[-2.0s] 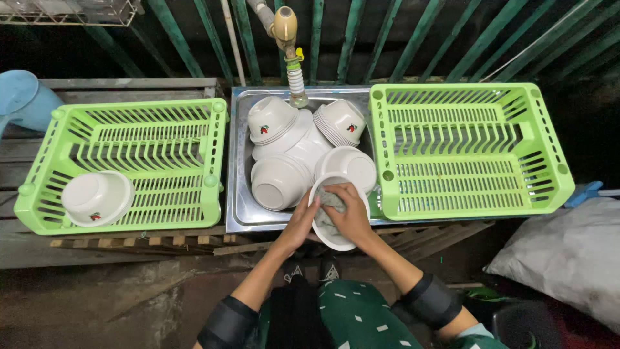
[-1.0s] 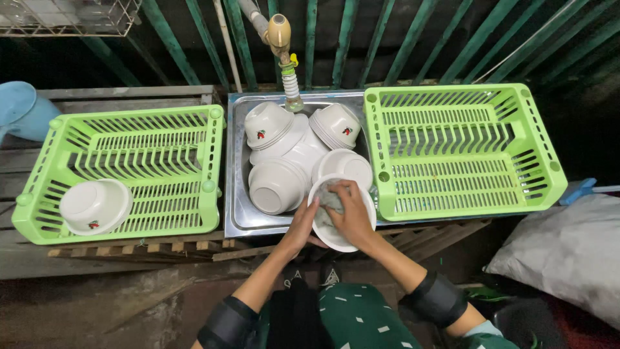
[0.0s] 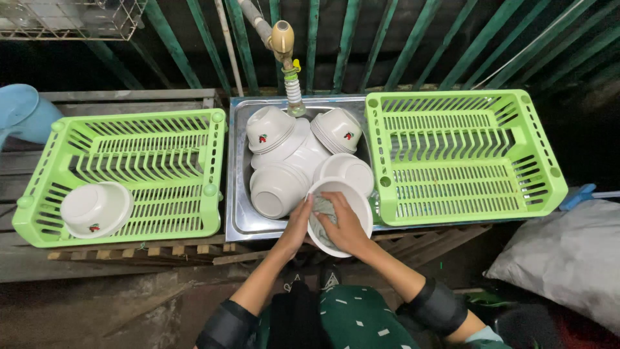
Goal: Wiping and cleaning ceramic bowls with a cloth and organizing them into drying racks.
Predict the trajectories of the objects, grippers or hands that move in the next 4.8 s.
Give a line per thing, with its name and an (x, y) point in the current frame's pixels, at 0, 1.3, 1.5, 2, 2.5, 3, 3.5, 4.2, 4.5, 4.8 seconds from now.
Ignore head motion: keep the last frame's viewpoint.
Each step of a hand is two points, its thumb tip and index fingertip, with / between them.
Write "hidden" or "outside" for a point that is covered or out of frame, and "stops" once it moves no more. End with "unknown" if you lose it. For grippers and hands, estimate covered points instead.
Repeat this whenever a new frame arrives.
white ceramic bowl with red motif: (339, 217) (315, 207) (323, 209) (329, 214) (330, 210) (328, 205) (324, 214) (320, 205) (308, 188) (317, 203)
grey-green cloth: (325, 215) (372, 200) (369, 189) (335, 204) (350, 184) (347, 180) (327, 205) (330, 185) (321, 200) (322, 185)
left hand: (309, 197)/(320, 195) (280, 186)/(298, 184) (291, 185)/(303, 197) (311, 195)/(319, 216) (311, 208)/(324, 210) (314, 209)/(325, 211) (307, 200)/(320, 213) (305, 192)/(314, 206) (288, 176)/(311, 182) (296, 182)/(317, 187)
right hand: (319, 216)/(322, 194) (364, 194)/(366, 183) (358, 189)/(366, 171) (320, 216)/(322, 207) (340, 189)/(342, 180) (333, 185)/(338, 176) (316, 220)/(318, 211) (319, 194)/(322, 184) (312, 217)/(310, 208) (311, 198)/(313, 188)

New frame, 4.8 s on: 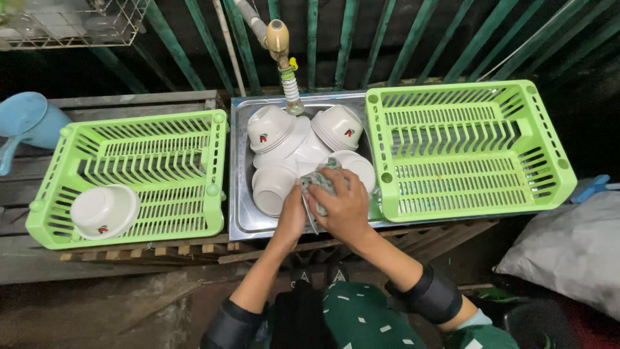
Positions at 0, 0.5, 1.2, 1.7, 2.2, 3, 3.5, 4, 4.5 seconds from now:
white ceramic bowl with red motif: (318, 202) (311, 182) (329, 207) (325, 208) (324, 211) (335, 222) (321, 203) (324, 204) (326, 212)
grey-green cloth: (321, 184) (337, 214) (362, 187) (351, 186) (331, 209) (374, 205) (377, 192) (317, 200) (314, 226)
left hand: (297, 181)/(317, 186) (268, 173)/(290, 163) (307, 200)/(305, 218) (310, 207)/(308, 226) (310, 205)/(309, 225) (328, 239)/(318, 243) (296, 210)/(294, 197) (294, 203)/(300, 193) (289, 201)/(299, 196)
right hand: (311, 198)/(312, 187) (321, 231)/(326, 230) (356, 183)/(358, 178) (341, 193)/(346, 184) (324, 220)/(328, 213) (358, 199)/(351, 188) (372, 177)/(369, 170) (316, 232)/(322, 188) (311, 236)/(308, 219)

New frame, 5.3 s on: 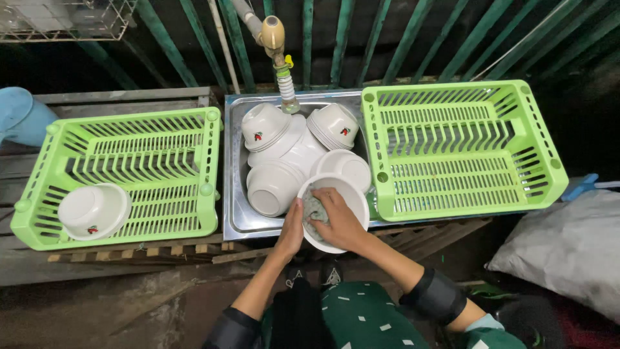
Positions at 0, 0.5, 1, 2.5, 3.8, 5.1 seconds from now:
white ceramic bowl with red motif: (332, 212) (334, 204) (333, 203) (249, 224) (206, 225) (80, 205)
grey-green cloth: (316, 213) (337, 224) (418, 183) (404, 193) stops
left hand: (297, 201)/(309, 195) (300, 193)/(305, 189) (299, 190)/(311, 190) (231, 272)/(206, 197) (190, 275)/(157, 203) (67, 223)/(54, 204)
right hand: (312, 222)/(314, 193) (342, 210)/(332, 208) (421, 176)/(431, 172) (262, 272)/(293, 200) (231, 267)/(244, 194) (99, 217)/(116, 177)

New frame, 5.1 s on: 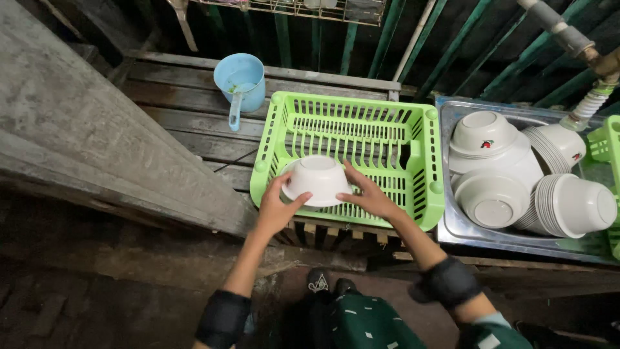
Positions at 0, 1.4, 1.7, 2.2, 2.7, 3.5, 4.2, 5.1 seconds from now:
left hand: (309, 195)/(289, 173) (382, 244)/(375, 191) (422, 250)/(418, 192) (483, 266)/(471, 204) (475, 276)/(462, 212) (504, 285)/(499, 220) (577, 270)/(553, 214) (483, 153)/(471, 118)
right hand: (337, 196)/(345, 160) (400, 232)/(415, 199) (438, 246)/(462, 203) (498, 271)/(518, 225) (494, 275)/(514, 226) (517, 279)/(547, 235) (588, 262)/(604, 215) (586, 248)/(609, 202)

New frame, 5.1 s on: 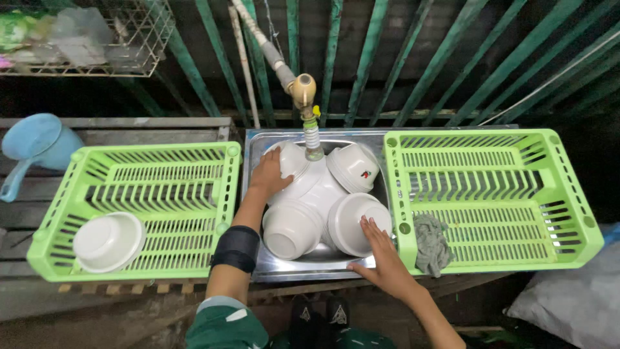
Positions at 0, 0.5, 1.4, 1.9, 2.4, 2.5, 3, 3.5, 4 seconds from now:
grey-green cloth: (431, 243) (431, 243) (431, 243) (431, 243) (417, 225) (414, 223) (436, 224) (355, 255) (339, 271)
white ceramic bowl with red motif: (285, 160) (283, 157) (295, 207) (345, 234) (356, 247) (357, 248) (364, 254) (361, 255) (353, 259)
left hand: (292, 179)/(276, 146) (291, 175)/(281, 143) (272, 192)/(272, 191) (320, 218)/(322, 219) (334, 229)/(330, 231) (334, 231)/(335, 233) (337, 231)/(342, 231) (333, 234)/(340, 234) (319, 238)/(333, 238)
right hand: (349, 269)/(364, 220) (354, 270)/(371, 224) (364, 279)/(379, 232) (408, 261)/(426, 229) (407, 250)/(407, 210) (411, 246)/(406, 212) (429, 232)/(444, 204) (350, 288)/(351, 234) (329, 277)/(327, 252)

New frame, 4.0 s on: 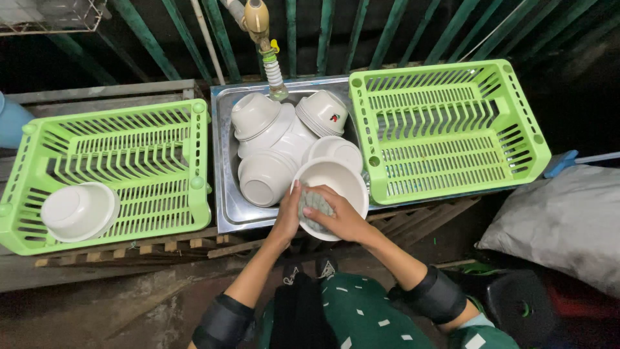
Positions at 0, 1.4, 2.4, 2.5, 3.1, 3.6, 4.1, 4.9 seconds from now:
grey-green cloth: (316, 207) (337, 213) (324, 202) (321, 188) (327, 226) (315, 195) (333, 240) (320, 215)
white ceramic bowl with red motif: (330, 199) (337, 209) (324, 204) (324, 201) (329, 207) (324, 209) (330, 221) (333, 217)
left hand: (295, 182)/(310, 184) (313, 194)/(318, 188) (296, 188)/(304, 181) (297, 188)/(304, 182) (293, 190)/(305, 190) (297, 199)/(300, 191) (298, 202)/(306, 199) (298, 204)/(307, 201)
right hand: (307, 213)/(304, 192) (340, 215)/(342, 205) (337, 213)/(322, 203) (333, 202)/(318, 189) (324, 226)/(313, 214) (325, 211)/(312, 195) (322, 235)/(311, 225) (317, 220)/(318, 196)

